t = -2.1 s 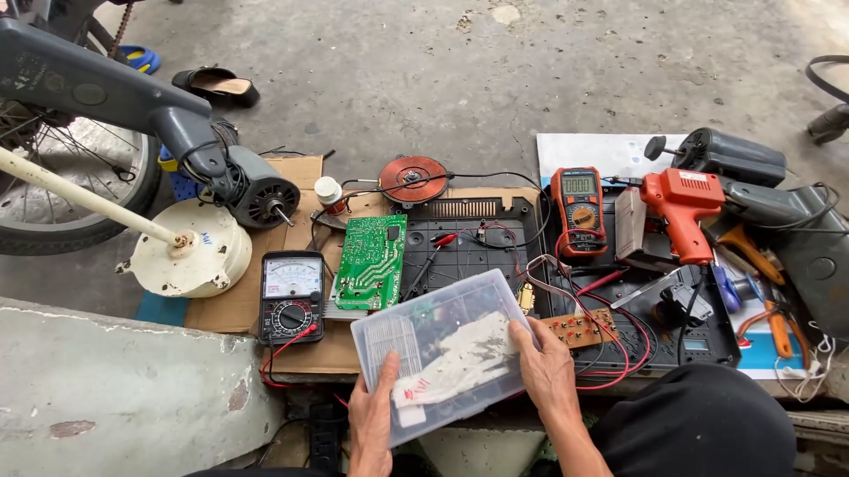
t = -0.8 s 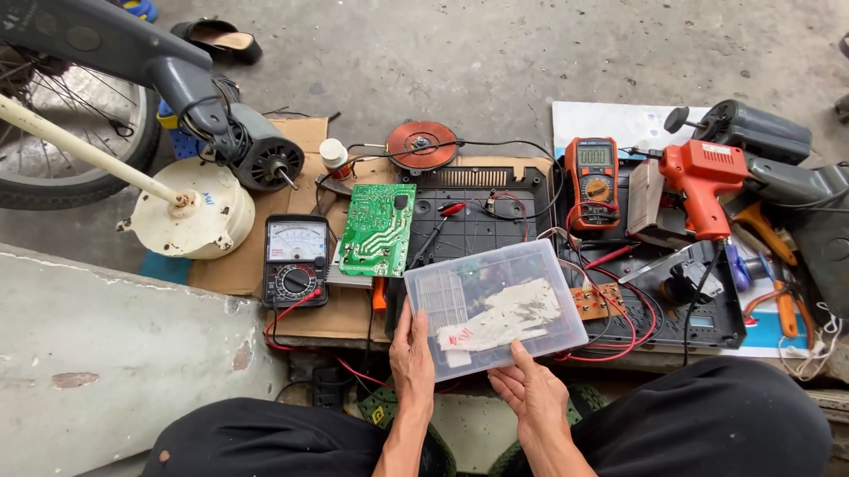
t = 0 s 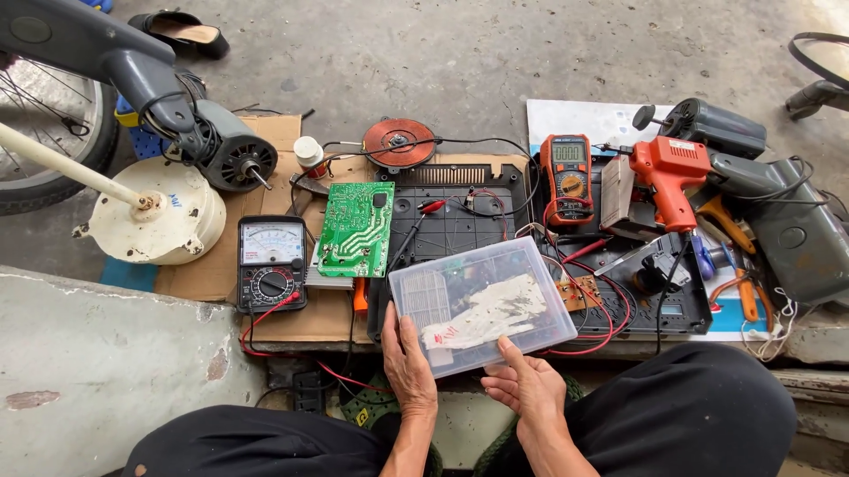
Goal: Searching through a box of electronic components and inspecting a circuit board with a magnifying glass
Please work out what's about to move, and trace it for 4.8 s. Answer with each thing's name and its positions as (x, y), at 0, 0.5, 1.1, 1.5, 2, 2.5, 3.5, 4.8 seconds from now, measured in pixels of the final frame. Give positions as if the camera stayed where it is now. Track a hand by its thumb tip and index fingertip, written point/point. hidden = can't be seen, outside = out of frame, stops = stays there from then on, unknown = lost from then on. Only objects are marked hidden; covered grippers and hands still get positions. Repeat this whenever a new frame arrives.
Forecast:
clear plastic component box: (480, 306) (476, 317) (472, 295) stops
left hand: (403, 324)/(389, 304) (395, 285)/(373, 270) (394, 220)/(372, 216) (464, 251)/(470, 237) (520, 324)/(516, 309) (529, 320)/(521, 312) (537, 325)/(526, 296) (539, 328)/(534, 306)
right hand: (500, 338)/(510, 360) (547, 219)/(496, 254) (556, 316)/(552, 328) (552, 323)/(548, 330) (548, 329)/(546, 328) stops

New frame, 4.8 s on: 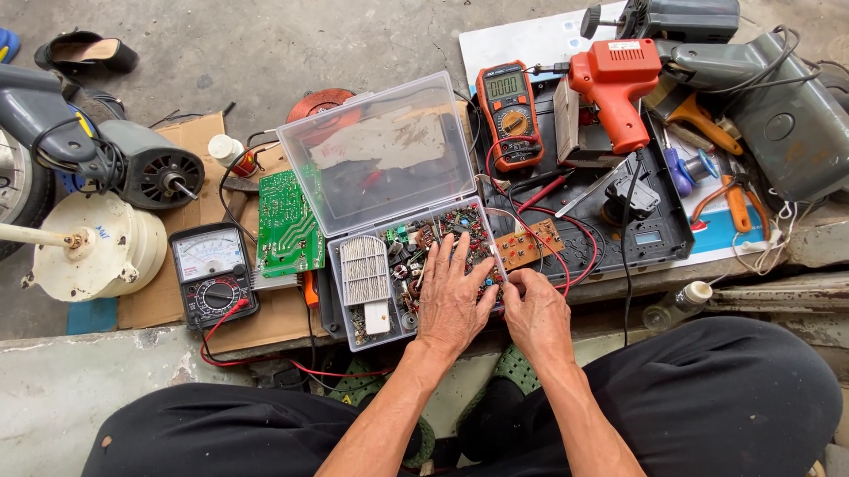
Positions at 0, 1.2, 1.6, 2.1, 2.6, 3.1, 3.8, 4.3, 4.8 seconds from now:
right hand: (505, 289)/(505, 286) (506, 288)/(505, 286) (506, 289)/(504, 286) (508, 291)/(505, 286) (533, 290)/(525, 271) (647, 225)/(641, 220) (648, 231)/(644, 230) (648, 232)/(640, 229) (635, 240)/(637, 224)

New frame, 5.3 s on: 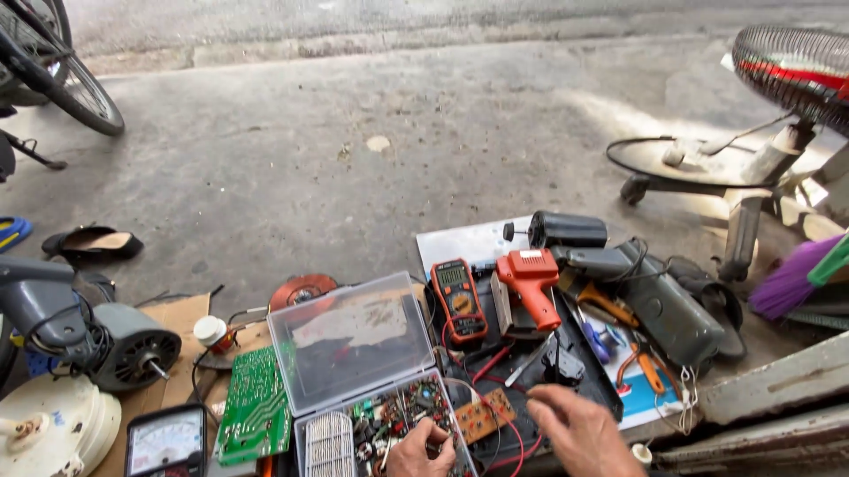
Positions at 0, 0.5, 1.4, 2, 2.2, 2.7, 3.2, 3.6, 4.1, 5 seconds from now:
tiny electronic component: hidden (441, 434) (450, 443) (448, 443) (446, 443) (447, 440) (422, 432) (412, 436) (410, 437) hidden
left hand: (450, 441)/(444, 449) (439, 446)/(435, 426) (441, 449)/(452, 441) (440, 447)/(449, 444) (440, 447)/(448, 445) (440, 447)/(444, 441) (418, 437)/(420, 432) (405, 437)/(409, 436) stops
right hand: (532, 409)/(526, 397) (458, 432)/(446, 438) (455, 441)/(446, 444) (450, 444)/(443, 452) (450, 445)/(443, 451) (450, 445)/(444, 453) (475, 445)/(469, 449) (770, 408)/(759, 402) (671, 408)/(669, 393) (614, 346)/(615, 334)

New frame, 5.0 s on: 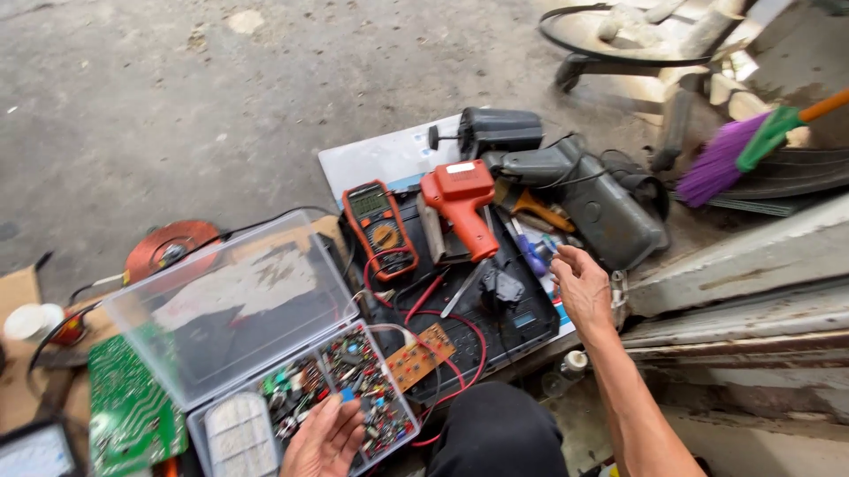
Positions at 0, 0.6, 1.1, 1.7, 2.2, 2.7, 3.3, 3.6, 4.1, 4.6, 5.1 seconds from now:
cream-rimmed magnifying glass: hidden hidden hidden hidden hidden hidden outside outside outside (478, 443) outside
tiny electronic component: hidden hidden hidden (350, 451) hidden hidden hidden hidden hidden hidden (340, 423)
left hand: (334, 398)/(337, 397) (308, 429)/(312, 421) (250, 440)/(259, 429) (343, 458)/(346, 446) (348, 447)/(352, 434) (359, 395)/(374, 404) (365, 386)/(365, 380) (383, 390)/(382, 385) (377, 401)/(383, 392) (356, 419)/(372, 401) (340, 429)/(348, 408)
right hand: (555, 263)/(555, 248) (510, 305)/(520, 280) (555, 327)/(563, 303) (575, 331)/(557, 321) (567, 348)/(566, 313) outside outside outside outside (509, 475)/(496, 458) outside

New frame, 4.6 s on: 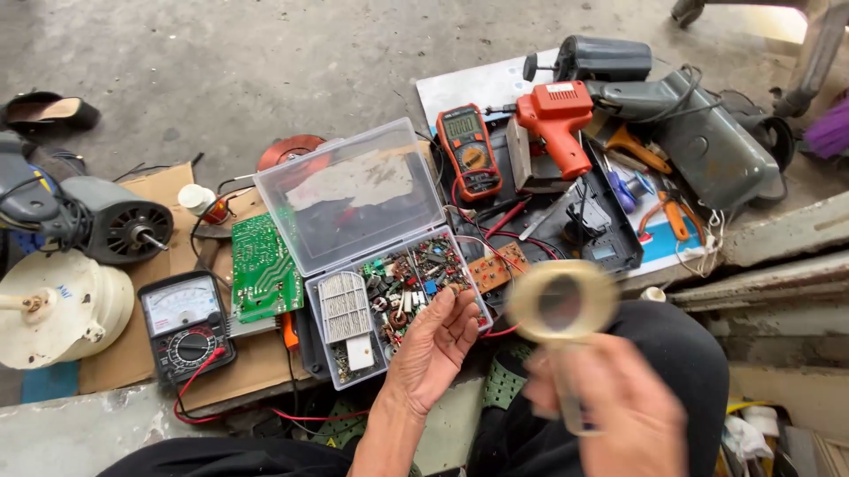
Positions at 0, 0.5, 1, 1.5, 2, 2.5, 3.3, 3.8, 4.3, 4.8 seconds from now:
cream-rimmed magnifying glass: (564, 318) (438, 321) (443, 321) (442, 320) (443, 318) (443, 318) (443, 319) (447, 314) (527, 197) (533, 198)
left hand: (448, 297)/(461, 289) (434, 303)/(441, 291) (444, 310)/(442, 292) (438, 303)/(443, 290) (437, 301)/(443, 291) (444, 308)/(444, 295) (444, 307)/(443, 296) (440, 303)/(444, 293) (447, 317)/(448, 319) (458, 302)/(459, 299)
right hand: (589, 354)/(576, 343) (458, 344)/(440, 341) (461, 345)/(442, 338) (461, 344)/(444, 336) (462, 342)/(444, 333) (464, 343)/(447, 332) (464, 344)/(447, 330) (470, 337)/(453, 323) (550, 216)/(535, 220) (554, 227)/(542, 225)

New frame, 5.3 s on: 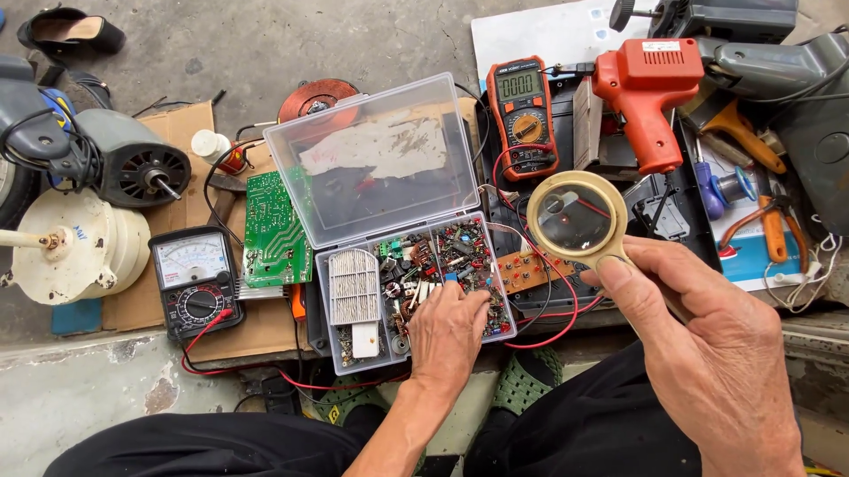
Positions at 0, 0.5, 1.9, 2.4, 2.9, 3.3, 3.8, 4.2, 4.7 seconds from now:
cream-rimmed magnifying glass: (586, 228) (576, 230) (578, 226) (587, 221) (599, 230) (633, 247) (611, 243) (609, 244) (598, 247)
left hand: (483, 308)/(479, 302) (472, 295)/(463, 280) (473, 279)/(469, 271) (469, 273)/(466, 277) (464, 275)/(464, 279) (463, 272)/(463, 261) (476, 278)/(473, 273) (473, 274)/(472, 273) (445, 311)/(462, 292)
right hand: (608, 272)/(599, 253) (597, 274)/(591, 254) (599, 267)/(591, 250) (606, 259)/(597, 249) (620, 268)/(605, 266) (651, 282)/(633, 283) (627, 276)/(613, 274) (624, 280)/(612, 271) (615, 282)/(603, 279)

